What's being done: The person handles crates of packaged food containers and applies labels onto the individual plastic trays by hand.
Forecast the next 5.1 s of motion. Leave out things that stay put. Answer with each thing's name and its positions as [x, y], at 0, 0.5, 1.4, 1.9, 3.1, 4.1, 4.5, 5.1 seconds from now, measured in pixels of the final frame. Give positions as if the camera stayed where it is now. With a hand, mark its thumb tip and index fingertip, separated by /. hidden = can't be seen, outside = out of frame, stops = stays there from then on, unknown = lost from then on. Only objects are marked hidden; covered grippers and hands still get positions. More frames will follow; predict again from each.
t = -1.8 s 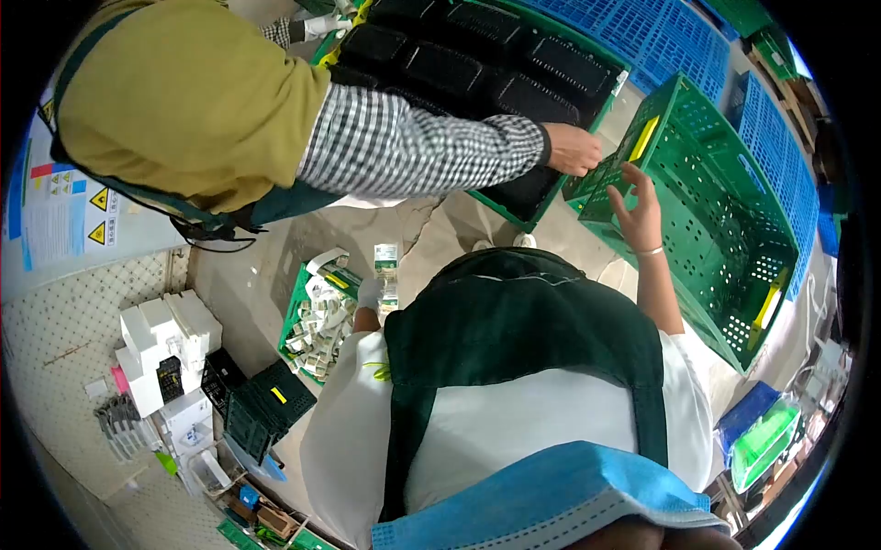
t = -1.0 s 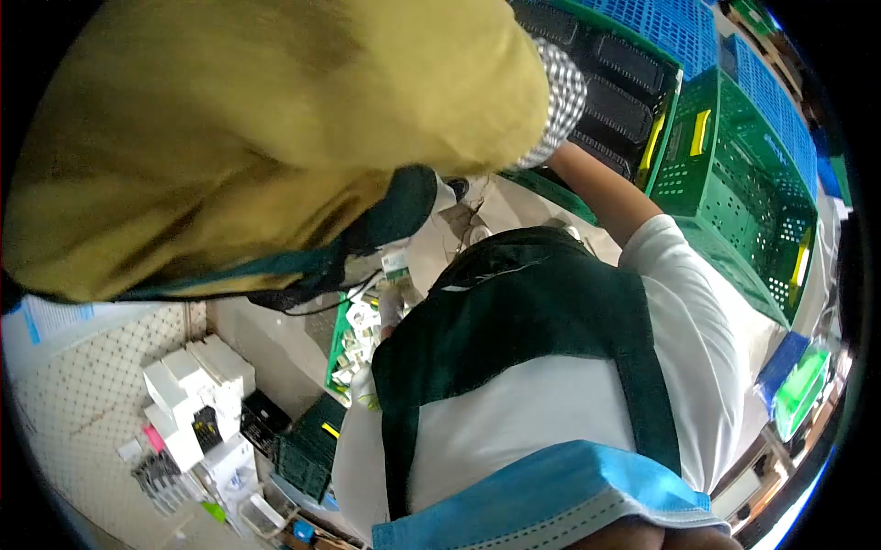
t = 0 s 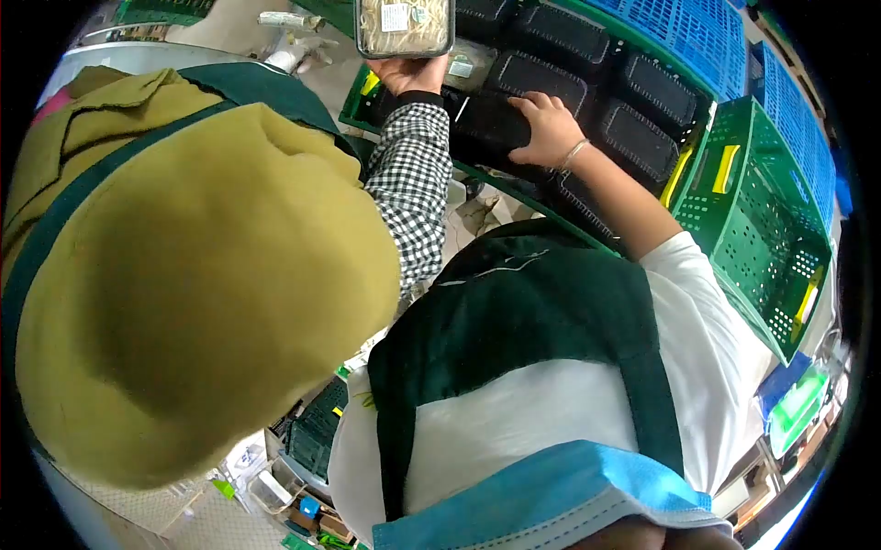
strip of product labels: [406, 283] [406, 277] [422, 262] [445, 258] [459, 260] [437, 260] [426, 267] [431, 271]
left hand: [361, 48]/[384, 17] [282, 98]/[297, 67] [397, 120]/[393, 114] [517, 186]/[535, 177] [458, 42]/[473, 36] [496, 25]/[512, 14] [517, 0]/outside [415, 9]/outside
right hand: [518, 150]/[517, 97] [580, 116]/[585, 110] [655, 170]/[661, 127] [658, 173]/[643, 123] [674, 124]/[674, 70] [684, 78]/[682, 76] [554, 122]/[550, 76] [554, 84]/[553, 44]

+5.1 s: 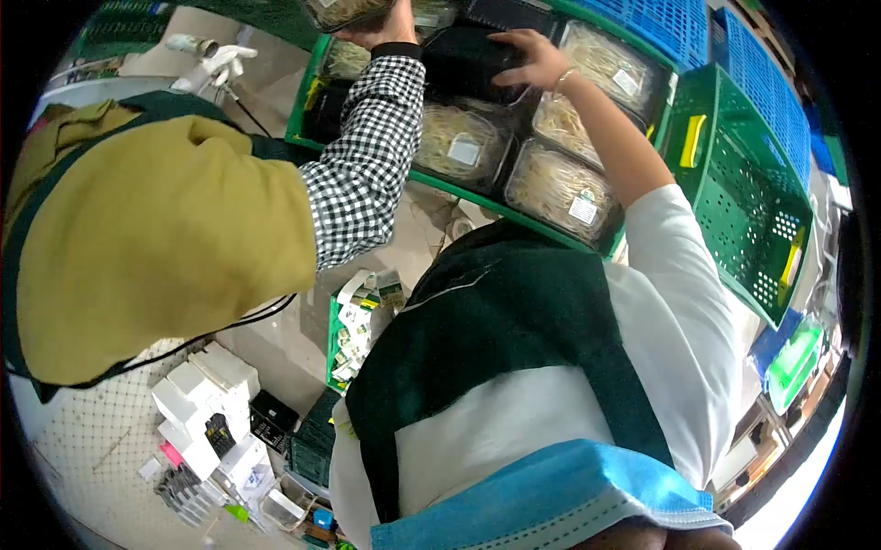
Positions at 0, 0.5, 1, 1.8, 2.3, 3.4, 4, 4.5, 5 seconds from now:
strip of product labels: [390, 289] [386, 298] [395, 299] [395, 299] [383, 312] [299, 252] [293, 179] [247, 194] [272, 183]
black tray of bean sprouts: [475, 65] [486, 82] stops
black tray of bean sprouts: [326, 110] [326, 110] [326, 110] [326, 110] [354, 117] [342, 118] [353, 114] stops
left hand: [341, 21]/outside [295, 36]/[311, 8] [419, 45]/[423, 29] [359, 104]/[346, 112] [321, 133]/[324, 125] [302, 271]/[304, 265] [296, 204]/[302, 197] [247, 192]/[250, 182] [268, 183]/[275, 178]
right hand: [497, 78]/[493, 35] [539, 41]/[552, 45] [529, 44]/[526, 7] [523, 21]/[537, 7] [380, 150]/[371, 114] [365, 131]/[356, 110] [303, 201]/[290, 184] [246, 182]/[246, 177] [268, 176]/[268, 170]

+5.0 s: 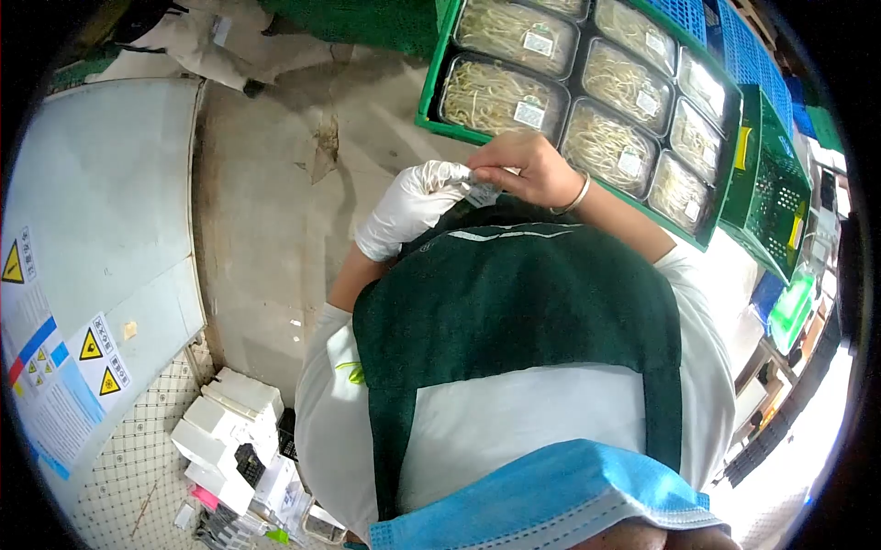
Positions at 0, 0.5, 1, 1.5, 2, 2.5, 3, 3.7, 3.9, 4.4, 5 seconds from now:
green crate of sprout trays: [599, 89] [599, 89] [599, 89] [599, 89] [599, 89] [599, 89] [599, 89] [599, 89] [599, 89] [562, 102] [567, 106]
strip of product labels: [480, 188] [503, 138] [431, 170] [372, 201] [327, 222] [344, 243] [367, 227] [308, 223] [302, 208] outside outside
green and tan sticker label: hidden [619, 14] [477, 158] [446, 107] [404, 110] [382, 111] [358, 171] [402, 135] [409, 126] [425, 131] [425, 131]
left hand: [466, 187]/[475, 179] [491, 159]/[510, 127] [491, 142]/[503, 128] [366, 203]/[360, 176] [312, 232]/[308, 223] [341, 229]/[341, 221] [361, 215]/[362, 213] [301, 218]/[301, 207] [288, 204]/[288, 193] outside [632, 1]/[626, 1]
right hand: [482, 178]/[478, 169] [617, 46]/[615, 38] [483, 138]/[459, 110] [454, 108]/[446, 81] [408, 108]/[415, 81] [403, 120]/[403, 107] [381, 181]/[388, 136] [410, 128]/[414, 86] [411, 147]/[419, 100] [574, 212]/[547, 218] [574, 222]/[562, 217]

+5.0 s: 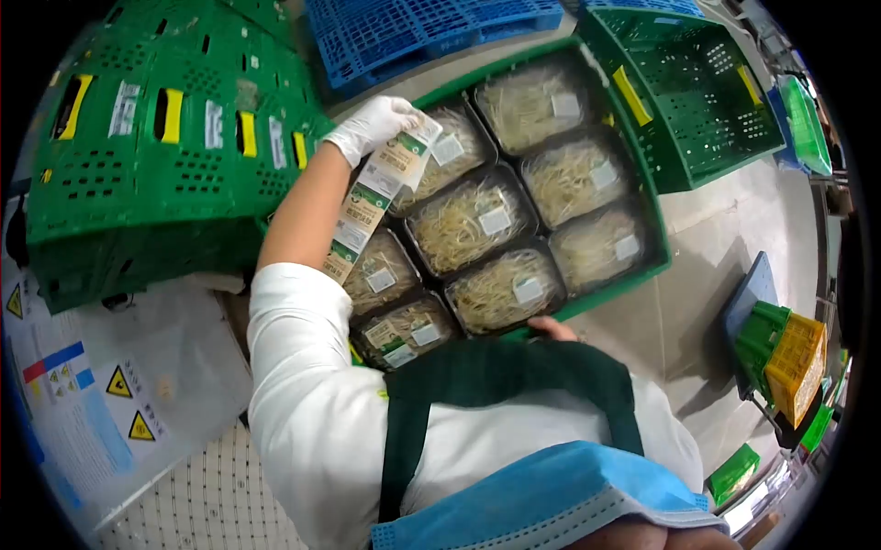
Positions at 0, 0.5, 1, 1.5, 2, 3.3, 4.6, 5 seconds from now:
green crate of sprout trays: [482, 213] [429, 232] [496, 207] [480, 196] stops
strip of product labels: [379, 186] [297, 300] [420, 377] [394, 388] [424, 372] [458, 383] [411, 358] [420, 337]
green and tan sticker label: hidden hidden hidden hidden hidden [451, 333] [435, 280] [435, 280]
left hand: [417, 122]/[417, 124] [133, 164]/[145, 131] [515, 347]/[519, 346] [476, 338]/[484, 337] [421, 376]/[415, 372] [460, 384]/[459, 383] [413, 368]/[414, 360] [420, 335]/[417, 325]
right hand: [527, 329]/[520, 327] [646, 8]/[619, 29] [449, 69]/[441, 46] [407, 100]/[394, 70] [437, 379]/[426, 362] [456, 330]/[448, 319] [394, 227]/[378, 200] [430, 333]/[416, 321]

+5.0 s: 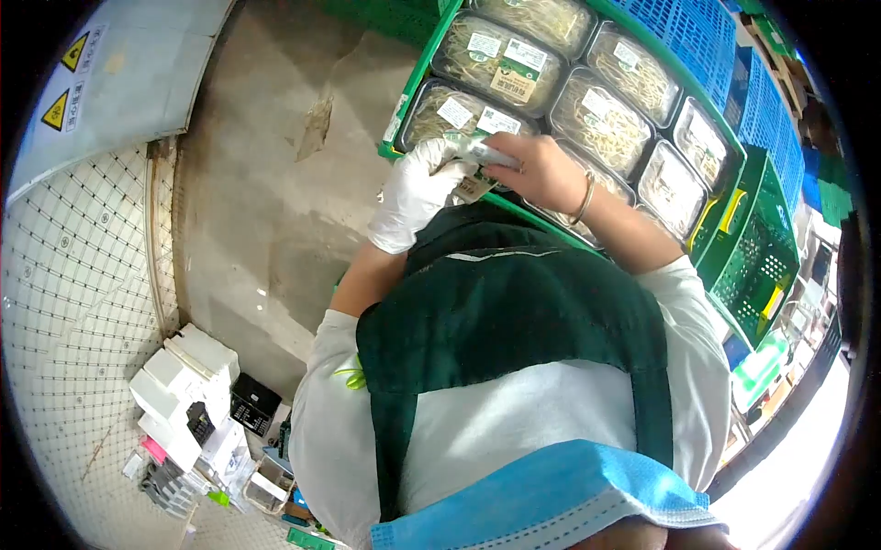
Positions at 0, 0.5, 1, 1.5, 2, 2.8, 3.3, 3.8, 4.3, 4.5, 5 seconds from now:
strip of product labels: [471, 168] [461, 153] [540, 174] [562, 181] [590, 232] [561, 228] [557, 240] [514, 221] [542, 269] [570, 283] [637, 268]
green and tan sticker label: hidden hidden hidden hidden hidden [640, 157] [620, 137] stops
green and tan sticker label: hidden hidden hidden hidden hidden hidden hidden [621, 203] [597, 204] stops
left hand: [473, 166]/[475, 155] [446, 157]/[448, 152] [543, 161]/[540, 153] [551, 183]/[551, 173] [587, 212]/[585, 205] [555, 228]/[553, 221] [549, 231]/[552, 210] [500, 222]/[500, 216] [536, 257]/[538, 241] [577, 270]/[578, 262] [628, 278]/[630, 266]
right hand: [490, 174]/[486, 150] [553, 15]/outside [563, 178]/[559, 158] [652, 85]/[673, 65] [607, 223]/[607, 206] [663, 150]/[666, 130] [589, 233]/[591, 203] [629, 207]/[643, 187] [577, 271]/[587, 250] [588, 280]/[593, 263] [687, 208]/[704, 193]

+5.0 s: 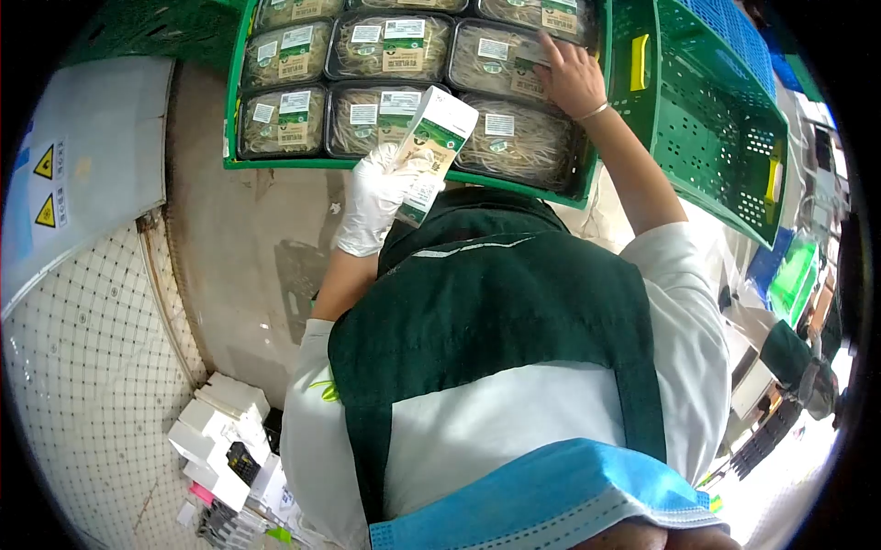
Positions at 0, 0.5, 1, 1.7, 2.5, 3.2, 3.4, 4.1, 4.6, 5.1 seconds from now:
strip of product labels: [431, 151] [499, 169] [495, 168] [335, 147] [339, 92] [675, 85] [735, 102] [726, 114] [279, 328] [266, 101]
black tray of bean sprouts: [406, 4] [406, 4] [406, 4] [406, 4] [406, 4] [406, 4] [406, 4] [406, 4] [406, 4] outside
black tray of bean sprouts: [282, 120] [282, 120] [282, 120] [282, 120] [282, 120] [282, 120] [282, 120] [282, 120] [282, 120] [306, 121]
black tray of bean sprouts: [390, 47] [390, 47] [390, 47] [390, 47] [399, 45] [676, 24] [730, 88] [701, 83] stops
black tray of bean sprouts: [379, 120] [379, 120] [379, 120] [379, 120] [399, 125] [685, 134] [728, 154] [700, 124] stops
black tray of bean sprouts: [509, 62] [509, 62] [509, 62] [509, 62] [519, 52] [774, 146] [745, 120] [737, 115] stops
black tray of bean sprouts: [515, 140] [515, 140] [515, 140] [515, 140] [513, 133] [764, 182] [733, 151] stops
green and tan sticker label: hidden hidden [510, 151] [529, 144] [529, 133] hidden hidden hidden hidden hidden
left hand: [421, 167]/[421, 154] [500, 152]/[495, 150] [481, 156]/[483, 148] [310, 116]/[318, 115] [345, 63]/[335, 78] [678, 32]/[670, 57] [737, 79]/[734, 83] [734, 95]/[718, 94] [234, 307]/[237, 324] [247, 80]/[239, 90]
right hand: [536, 70]/[544, 42] [515, 163]/[513, 145] [507, 164]/[508, 143] [537, 150]/[546, 117] [574, 80]/[584, 91] [788, 156]/[789, 162] [767, 145]/[768, 153] [711, 174]/[711, 169] [573, 88]/[560, 78] outside

